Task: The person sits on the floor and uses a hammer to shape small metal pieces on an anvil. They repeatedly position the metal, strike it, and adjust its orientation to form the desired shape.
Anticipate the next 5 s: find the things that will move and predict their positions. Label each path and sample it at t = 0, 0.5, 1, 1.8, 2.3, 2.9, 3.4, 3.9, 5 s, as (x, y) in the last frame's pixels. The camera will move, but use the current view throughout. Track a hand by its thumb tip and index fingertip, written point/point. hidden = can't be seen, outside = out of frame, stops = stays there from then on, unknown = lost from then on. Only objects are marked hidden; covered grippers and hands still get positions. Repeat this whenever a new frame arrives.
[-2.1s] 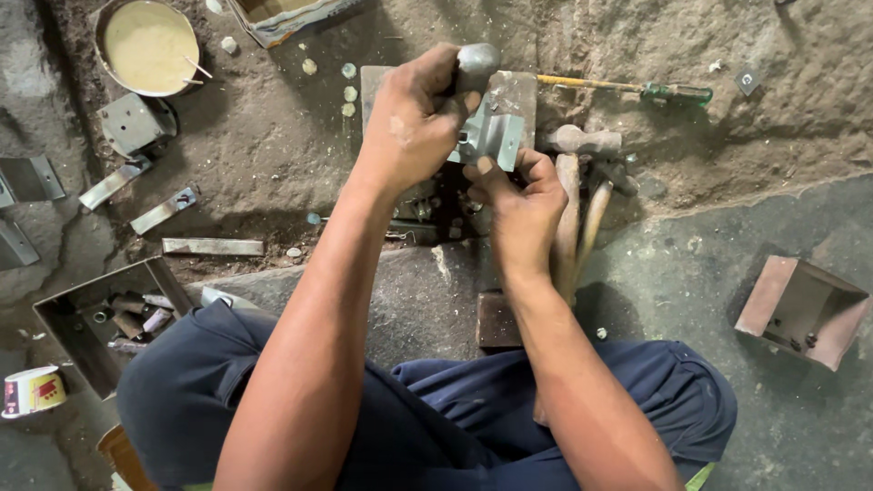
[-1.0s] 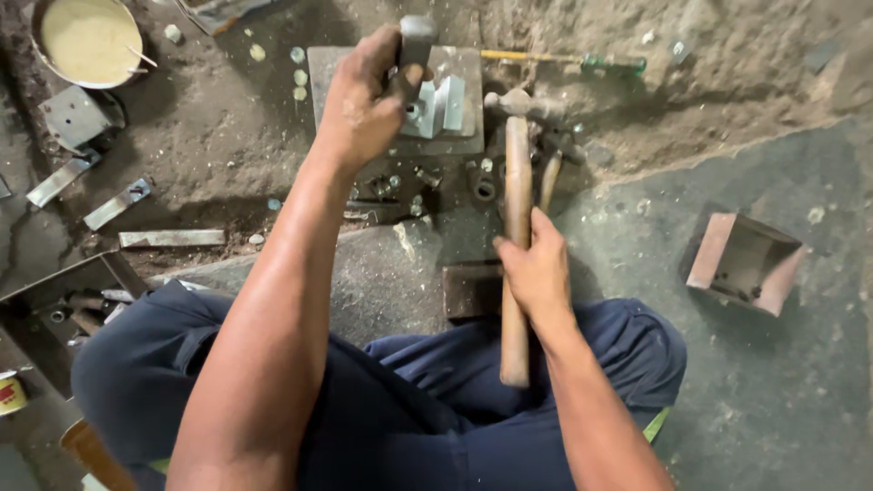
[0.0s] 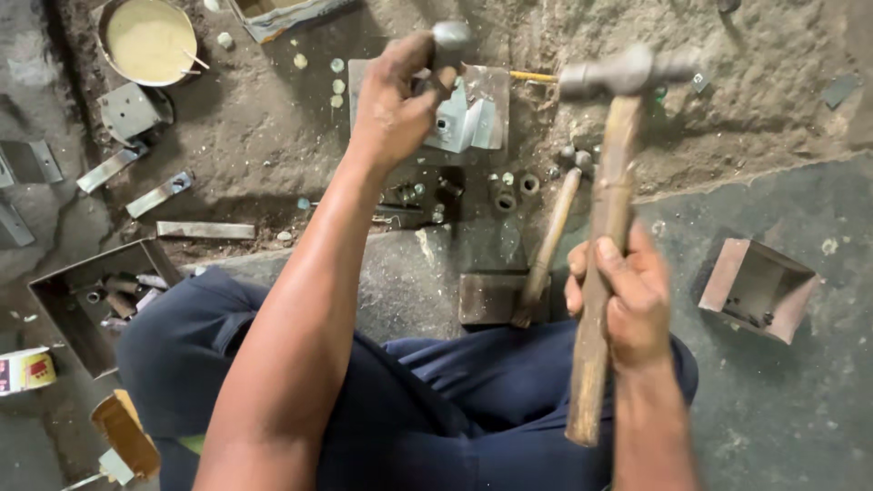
large wooden-handled ball-peen hammer: (610, 225) (564, 273) (558, 273) stops
steel punch with mushroomed head: (447, 48) (433, 24) (456, 38) (480, 62) (457, 46) (461, 48) (465, 49) (494, 83) (507, 69)
bent sheet-metal bracket: (461, 121) (461, 121) (461, 121) (475, 76) (487, 102) (483, 91) (498, 124) stops
left hand: (451, 72)/(449, 39) (442, 56)/(443, 19) (464, 39)/(467, 28) (473, 86)/(471, 66) (462, 71)/(452, 62) (468, 67)/(456, 48) (482, 68)/(463, 39) (506, 109)/(495, 68) (521, 94)/(503, 53)
right hand: (604, 243)/(594, 217) (564, 246)/(550, 247) (556, 245)/(543, 245) (557, 242)/(544, 245) (557, 241)/(545, 245) (554, 240)/(540, 241) stops

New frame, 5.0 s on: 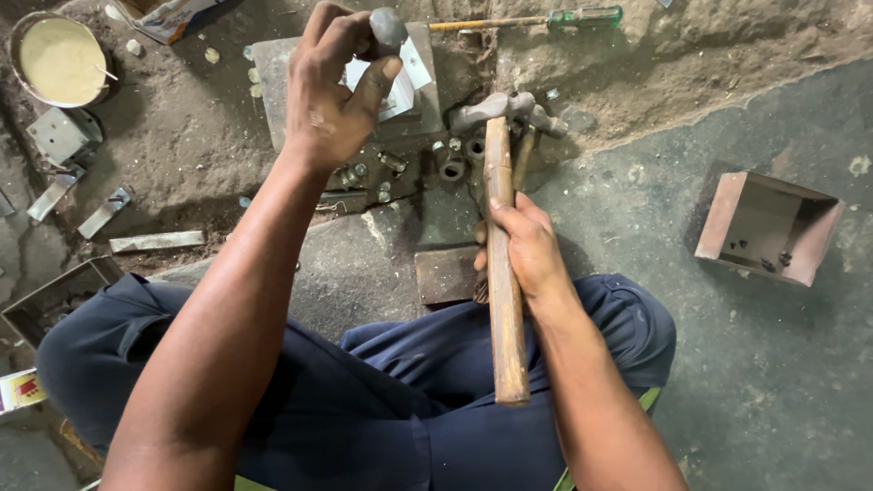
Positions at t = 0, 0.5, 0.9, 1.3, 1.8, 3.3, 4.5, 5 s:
large wooden-handled ball-peen hammer: (502, 239) (501, 237) (503, 233) (487, 189) (543, 238) (512, 211) (377, 182) (492, 288)
steel punch with mushroomed head: (385, 34) (394, 34) (404, 41) (396, 61) (351, 34) (354, 60) (362, 61) (371, 49)
bent sheet-metal bracket: (390, 82) (390, 82) (390, 82) (390, 82) (390, 82) (403, 95) (385, 102) (385, 102)
left hand: (403, 56)/(379, 20) (412, 58)/(398, 15) (402, 74)/(396, 26) (402, 90)/(394, 43) (368, 33)/(340, 30) (370, 68)/(353, 58) (377, 79)/(358, 71) (380, 59)/(363, 56)
right hand: (496, 199)/(487, 206) (494, 197)/(487, 204) (489, 197)/(484, 201) (486, 225)/(498, 193) (539, 215)/(532, 205) (416, 123)/(406, 134) (463, 212)/(480, 114) (503, 268)/(525, 214)

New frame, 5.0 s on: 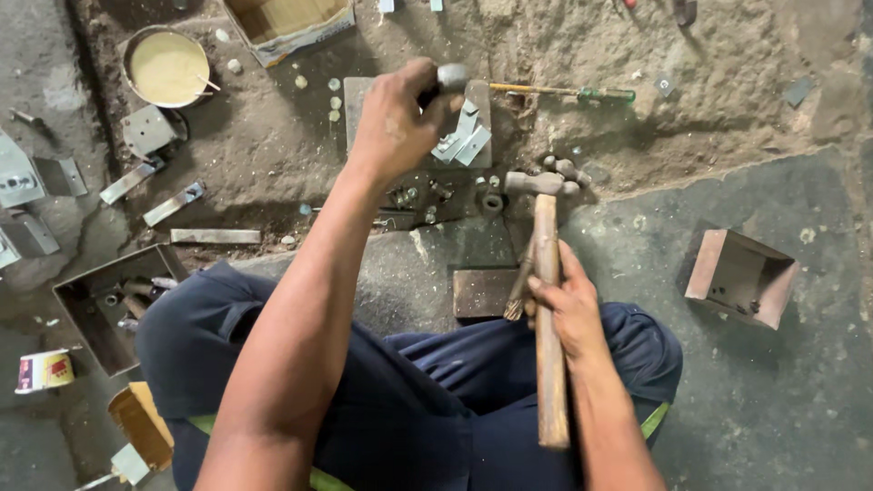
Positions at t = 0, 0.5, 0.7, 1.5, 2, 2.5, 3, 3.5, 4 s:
large wooden-handled ball-peen hammer: (548, 297) (547, 306) (547, 306) (547, 306) (547, 306) (599, 307) outside (569, 306) (572, 306)
steel punch with mushroomed head: (447, 86) (431, 69) (437, 83) (450, 92) (450, 99) (462, 96) (458, 100) (440, 72) (424, 58)
left hand: (455, 95)/(438, 90) (442, 76)/(433, 66) (445, 98)/(431, 89) (447, 111)/(444, 93) (455, 119)/(446, 93) (458, 131)/(451, 104) (458, 123)/(445, 102) (441, 83)/(430, 70) (438, 72)/(436, 33)
right hand: (529, 286)/(546, 240) (489, 153)/(483, 169) (476, 146)/(475, 160) (475, 141)/(472, 153) (535, 225)/(565, 211) (556, 324)/(571, 280) (655, 301)/(668, 274) (558, 307)/(560, 293) (559, 302)/(547, 283)

